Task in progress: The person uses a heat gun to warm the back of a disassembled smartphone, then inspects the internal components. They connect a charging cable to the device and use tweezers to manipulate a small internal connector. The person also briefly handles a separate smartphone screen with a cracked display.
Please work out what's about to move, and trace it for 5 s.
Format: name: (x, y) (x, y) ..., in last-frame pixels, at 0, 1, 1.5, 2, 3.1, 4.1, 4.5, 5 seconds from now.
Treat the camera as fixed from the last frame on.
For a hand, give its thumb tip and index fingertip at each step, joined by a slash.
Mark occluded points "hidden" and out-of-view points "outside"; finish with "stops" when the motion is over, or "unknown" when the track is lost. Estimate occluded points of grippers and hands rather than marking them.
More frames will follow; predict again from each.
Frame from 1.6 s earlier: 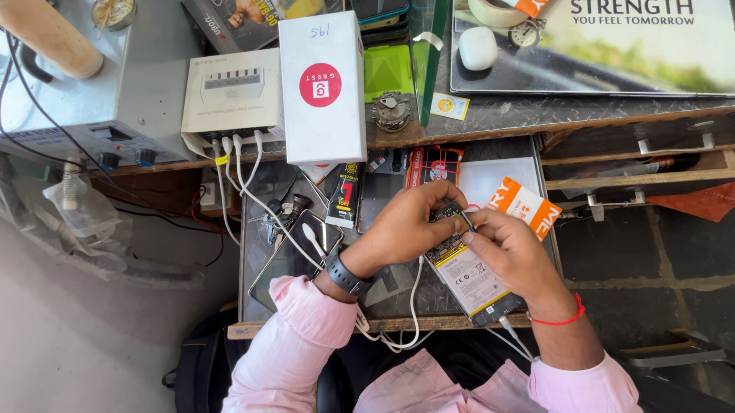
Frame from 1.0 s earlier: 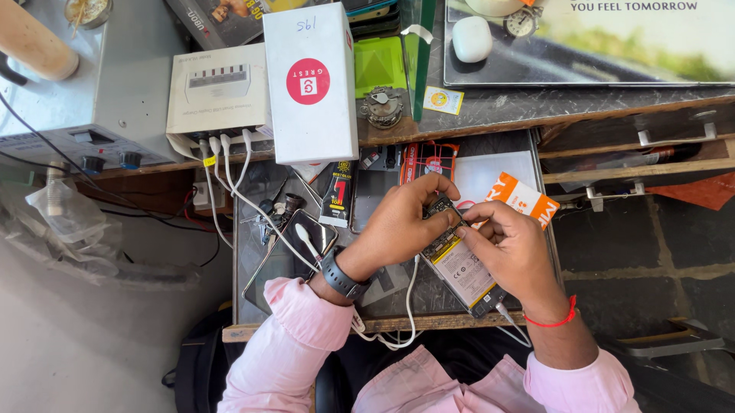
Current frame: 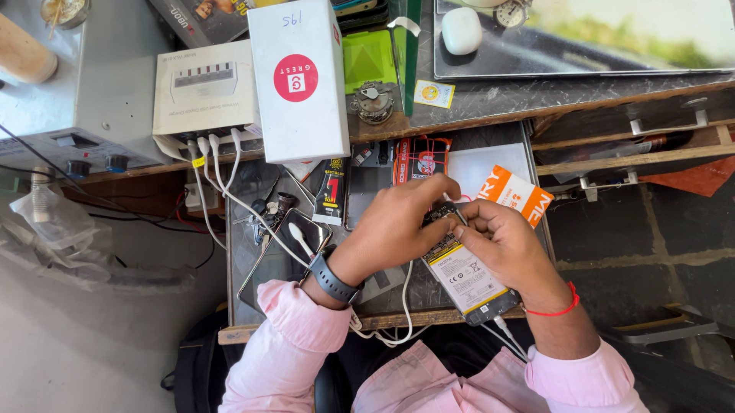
disassembled smartphone with exposed battery: (465, 268) (468, 277) (468, 279) (463, 278) (483, 236) (493, 239) stops
white charging cable: (509, 335) (516, 336) (517, 337) (515, 336) (489, 320) (488, 327) stops
left hand: (452, 223)/(452, 200) (444, 236)/(466, 217) (442, 234)/(457, 218) (450, 233)/(462, 202) (457, 221)/(447, 173) (322, 184)/(319, 182) (337, 185)/(332, 172) (318, 193)/(322, 191)
right hand: (457, 232)/(452, 226) (452, 241)/(451, 237) (448, 242)/(449, 238) (455, 242)/(451, 232) (512, 203)/(506, 197) (514, 211)/(506, 201) stops

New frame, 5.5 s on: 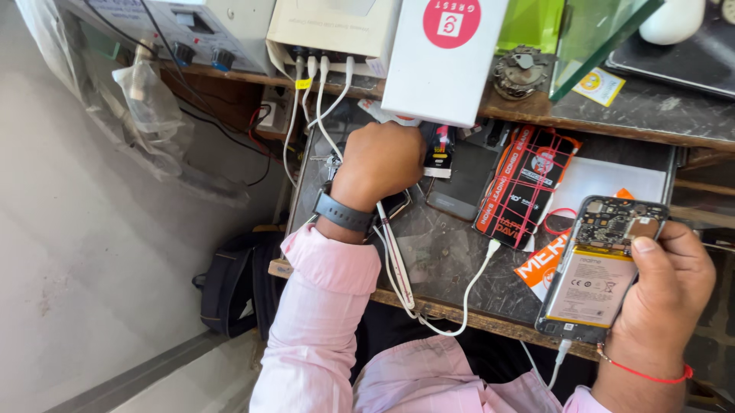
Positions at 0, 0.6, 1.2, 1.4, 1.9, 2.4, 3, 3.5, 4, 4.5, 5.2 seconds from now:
disassembled smartphone with exposed battery: (601, 270) (599, 273) (598, 271) (596, 269) (589, 273) (557, 293) (556, 293) (562, 298) (532, 382) (488, 390) (492, 412)
metal tweezers: hidden hidden hidden hidden hidden (516, 197) (539, 200) (524, 162) (435, 349) (408, 357) (387, 365)
white charging cable: (559, 358) (561, 362) (560, 360) (561, 357) (569, 363) (590, 378) (585, 377) (594, 385) (630, 394) outside outside
left hand: (414, 156)/(410, 157) (450, 146)/(436, 142) (402, 151)/(405, 157) (413, 143)/(406, 148) (435, 155)/(438, 158) (521, 184)/(540, 190) (554, 240)/(579, 173) (550, 166)/(557, 127) (484, 357)/(484, 324) (446, 363)/(448, 354) (419, 380)/(421, 368)
right hand: (641, 249)/(636, 238) (638, 249)/(633, 237) (639, 248)/(633, 231) (637, 247)/(631, 232) (627, 248)/(619, 232) (570, 262)/(560, 246) (564, 257)/(557, 243) (576, 262)/(564, 227) (509, 359)/(473, 277) (545, 388)/(546, 335) outside/(535, 389)

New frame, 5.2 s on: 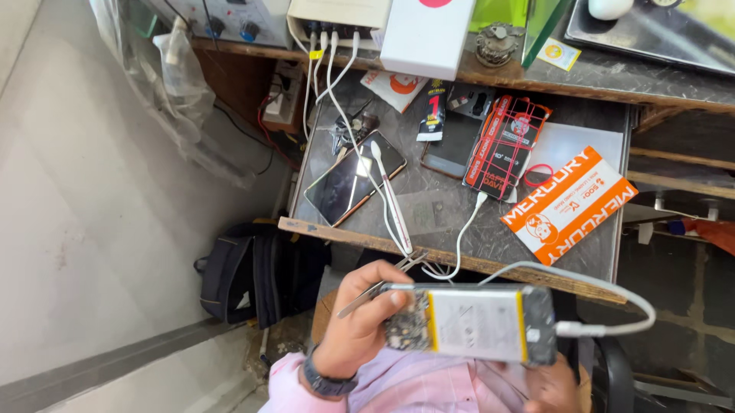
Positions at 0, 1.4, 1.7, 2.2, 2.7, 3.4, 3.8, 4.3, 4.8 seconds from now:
disassembled smartphone with exposed battery: (469, 322) (523, 251) (520, 251) (519, 250) (518, 251) stops
metal tweezers: (377, 287) (404, 283) (412, 293) (407, 267) (413, 276) (407, 255) (425, 293) (382, 236) (450, 251)
white charging cable: (603, 329) (610, 208) (605, 204) (601, 205) (599, 211) (595, 208) (596, 208) (593, 206) (585, 204)
left hand: (404, 298)/(407, 290) (419, 287)/(427, 264) (435, 289)/(438, 269) (430, 261)/(434, 255) (438, 262)/(438, 253) (427, 256)/(433, 251) (449, 282)/(452, 266) (393, 250)/(392, 226) (453, 264)/(456, 263)
right hand: (534, 382)/(518, 351) (479, 276)/(505, 241) (479, 276)/(503, 242) (476, 274)/(498, 242) (476, 276)/(499, 244) (476, 278)/(500, 241) (475, 276)/(498, 241) (474, 276)/(496, 242) (474, 283)/(491, 248)

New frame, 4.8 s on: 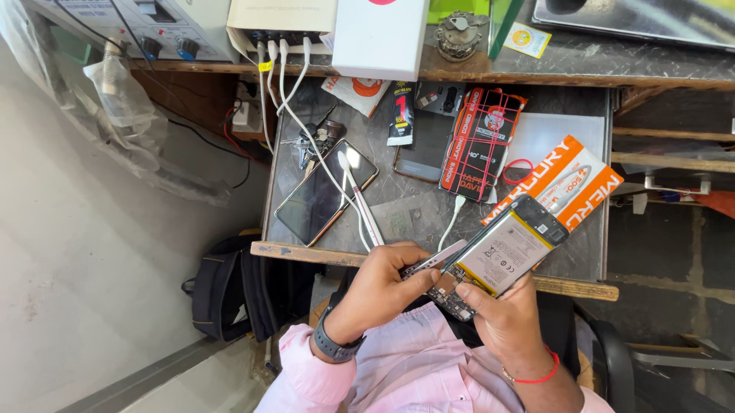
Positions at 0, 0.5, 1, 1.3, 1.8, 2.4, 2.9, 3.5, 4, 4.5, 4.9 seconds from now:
metal tweezers: (431, 260) (434, 264) (436, 267) (441, 269) (438, 268) (438, 268) (434, 269) (354, 258) (384, 295) (382, 284) (382, 288)
white charging cable: (565, 197) (556, 195) (557, 195) (558, 196) (557, 195) (561, 200) (558, 203) (573, 201) (574, 209) (581, 207) (585, 212)
left hand: (434, 275)/(438, 273) (432, 277)/(436, 275) (441, 282)/(436, 272) (444, 283)/(433, 272) (443, 283)/(436, 271) (444, 281)/(437, 266) (440, 280)/(437, 265) (363, 257)/(389, 255) (407, 294)/(405, 280) (401, 281)/(405, 278) (401, 284)/(408, 279)
right hand: (460, 290)/(474, 251) (459, 292)/(467, 259) (458, 292)/(465, 259) (456, 292)/(462, 263) (457, 291)/(463, 263) (456, 288)/(464, 260) (455, 290)/(463, 259) (459, 288)/(475, 254) (460, 284)/(480, 249) (463, 283)/(488, 247) (464, 286)/(487, 250)

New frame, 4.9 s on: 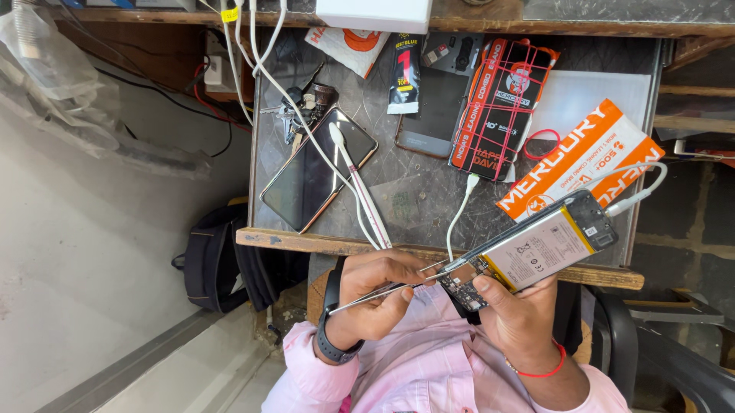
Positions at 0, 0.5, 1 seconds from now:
metal tweezers: (388, 293) (390, 308) (387, 314)
left hand: (410, 288)/(417, 281) (409, 299)/(415, 290) (406, 305)/(415, 293)

